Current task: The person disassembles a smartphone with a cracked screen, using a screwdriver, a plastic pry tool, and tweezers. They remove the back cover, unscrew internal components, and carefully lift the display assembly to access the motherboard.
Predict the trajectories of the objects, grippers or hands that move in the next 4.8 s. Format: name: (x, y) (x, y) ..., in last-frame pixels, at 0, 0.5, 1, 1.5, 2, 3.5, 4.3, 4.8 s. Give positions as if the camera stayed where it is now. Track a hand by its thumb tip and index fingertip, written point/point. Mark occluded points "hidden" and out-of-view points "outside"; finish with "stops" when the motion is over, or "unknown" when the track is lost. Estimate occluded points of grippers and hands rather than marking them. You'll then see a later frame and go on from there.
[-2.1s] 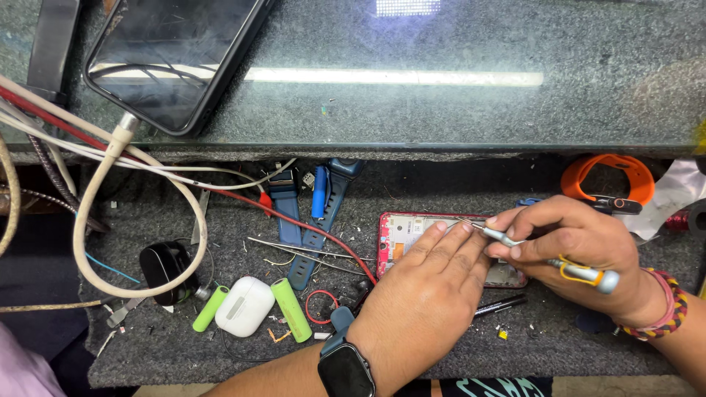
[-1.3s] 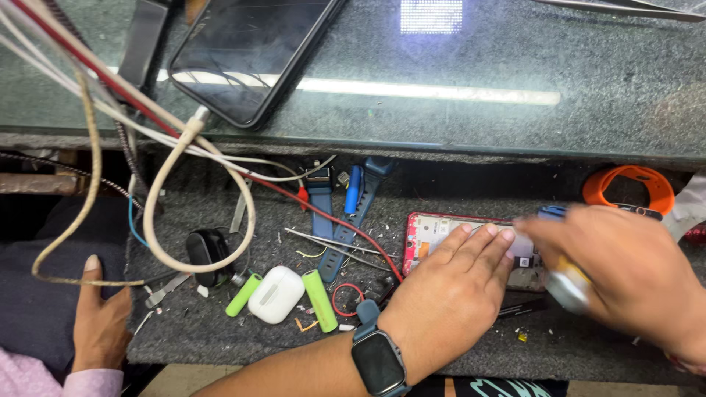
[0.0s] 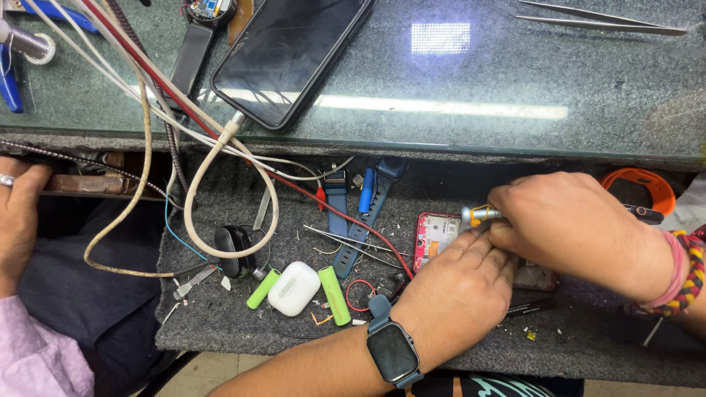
silver screwdriver with yellow band: (485, 215) (598, 231) (636, 284) (596, 334) hidden (599, 334) hidden hidden
black marker pen: (521, 309) (521, 309) (521, 309) (521, 309) (504, 327) (614, 268) (614, 305) (612, 311)
left hand: (498, 290)/(509, 258) (499, 289)/(510, 257) (442, 245)/(446, 211) (441, 249)/(452, 218) (443, 288)/(448, 278) (527, 323)/(519, 270) (515, 301)/(521, 278) (529, 310)/(540, 278)
right hand: (497, 228)/(508, 212) (587, 247)/(609, 249) (666, 245)/(617, 268) (587, 359)/(617, 347) (538, 348)/(524, 320) (589, 283)/(550, 276) (530, 318)/(539, 301) (538, 317)/(551, 300)

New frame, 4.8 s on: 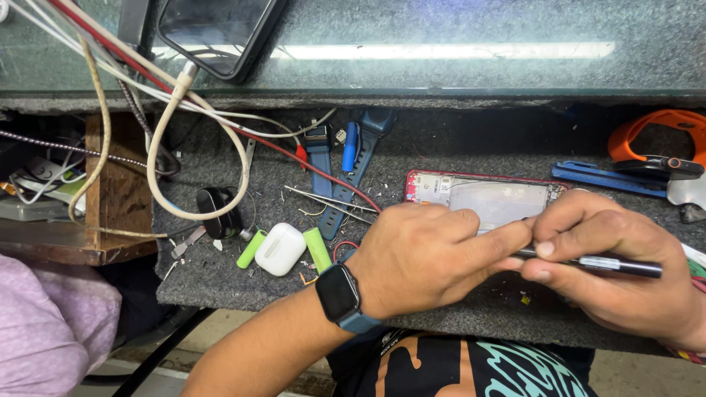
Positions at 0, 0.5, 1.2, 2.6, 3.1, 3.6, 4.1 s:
black marker pen: (585, 261) (538, 270) (521, 267) (524, 265) (524, 264) (520, 264) (534, 261)
left hand: (513, 265)/(528, 228) (416, 236)/(427, 234) (420, 247)/(436, 241) stops
right hand: (534, 274)/(548, 255) (500, 277)/(503, 267) (495, 278)/(493, 265) (494, 279)/(491, 265) (494, 279)/(491, 265) (489, 279)/(487, 262) (500, 276)/(498, 263)

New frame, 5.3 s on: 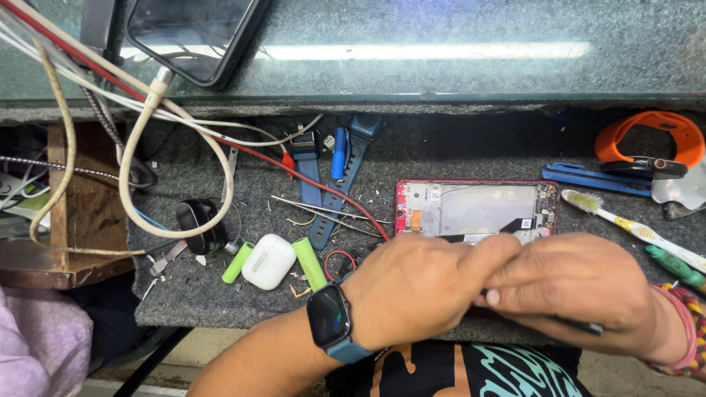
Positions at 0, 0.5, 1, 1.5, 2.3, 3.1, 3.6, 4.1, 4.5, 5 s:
silver screwdriver with yellow band: hidden (606, 301) (612, 300) (646, 208) (550, 210) (496, 217) (485, 208) (597, 201) (687, 298) (588, 298)
black marker pen: (552, 315) (665, 251) (671, 222) stops
left hand: (484, 286)/(507, 245) (417, 214)/(445, 180) (445, 265)/(428, 251) (495, 284)/(510, 219) (475, 255)/(488, 211) (468, 264)/(472, 235) (469, 266)/(468, 243) (473, 253)/(487, 217) (448, 262)/(476, 206) (458, 257)/(474, 207)
right hand: (503, 313)/(494, 297) (639, 270)/(628, 237) (627, 316)/(605, 289) (616, 217)/(623, 198) (513, 220)/(521, 204) (485, 230)/(470, 215) (453, 216)/(448, 198) (540, 203)/(553, 193) (591, 301)/(618, 305) (597, 302)/(600, 269)

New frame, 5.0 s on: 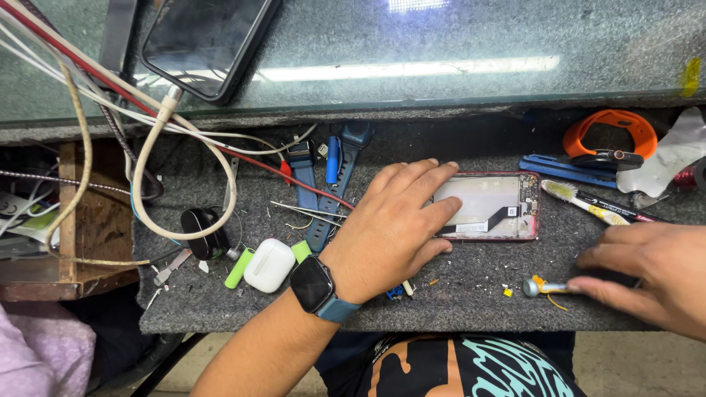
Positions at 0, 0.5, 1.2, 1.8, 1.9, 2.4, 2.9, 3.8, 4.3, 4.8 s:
red opened smartphone frame: (468, 206) (468, 206) (448, 200) (449, 195) (450, 195) (478, 225) (475, 226) (492, 219) (489, 217) (483, 217)
metal tweezers: hidden hidden (625, 95) (616, 189) (616, 218) (556, 223) (605, 190) (607, 209) (563, 212) (533, 207)
left hand: (445, 252)/(457, 204) (449, 255)/(461, 204) (443, 245)/(452, 192) (466, 240)/(452, 167) (466, 229)/(445, 160) (453, 230)/(455, 203) (458, 221)/(426, 204) (478, 288)/(461, 173) (484, 271)/(473, 198) (482, 267)/(469, 198)
right hand: (577, 292)/(578, 262) (622, 140)/(624, 115) (621, 63)/(626, 51) (565, 193)/(551, 179) (541, 208)/(538, 194) (506, 220)/(523, 203) (576, 155)/(523, 169) (528, 197)/(535, 186) (505, 201)/(519, 195) (487, 193)/(503, 184)

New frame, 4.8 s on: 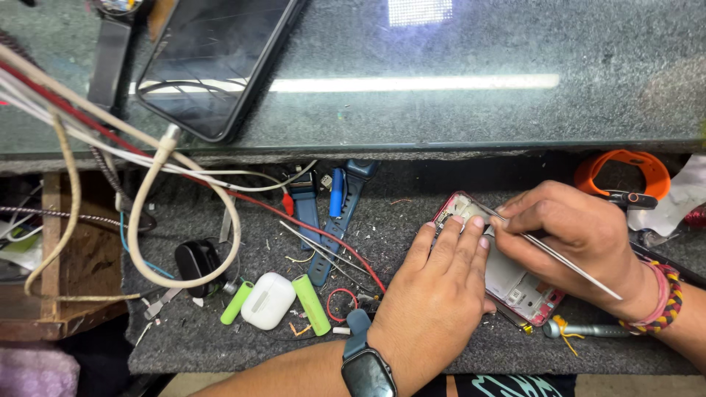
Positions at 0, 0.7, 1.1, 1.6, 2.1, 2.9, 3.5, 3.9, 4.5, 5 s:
metal tweezers: (546, 249) (547, 248) (558, 261) (552, 254) (541, 241) (529, 226) (524, 233) (521, 236) (522, 228) (518, 242)
right hand: (499, 232)/(516, 225) (501, 233)/(515, 226) (500, 240)/(517, 233) (504, 240)/(517, 232) (483, 226)/(503, 220) (478, 220)/(484, 208) (474, 233)/(483, 221) (469, 234)/(479, 222) (473, 228)/(479, 217) (466, 235)/(472, 224)

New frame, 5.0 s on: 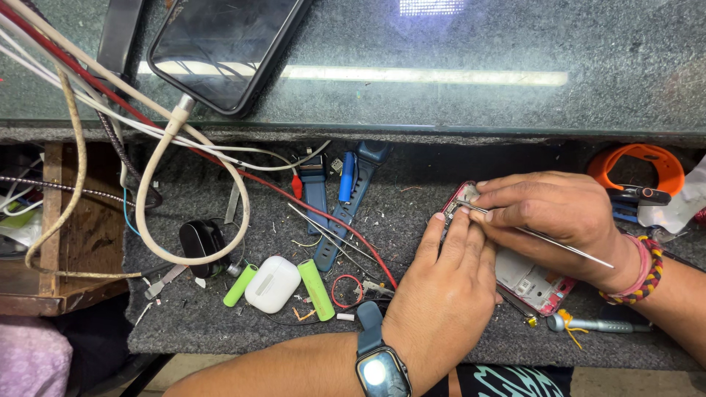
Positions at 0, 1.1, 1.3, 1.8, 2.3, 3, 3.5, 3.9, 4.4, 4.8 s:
right hand: (481, 225)/(488, 214) (491, 225)/(500, 213) (488, 223)/(504, 214) (482, 225)/(499, 214) (482, 223)/(489, 209) (490, 224)/(493, 212) (485, 227)/(498, 216) (485, 227)/(490, 215) stops

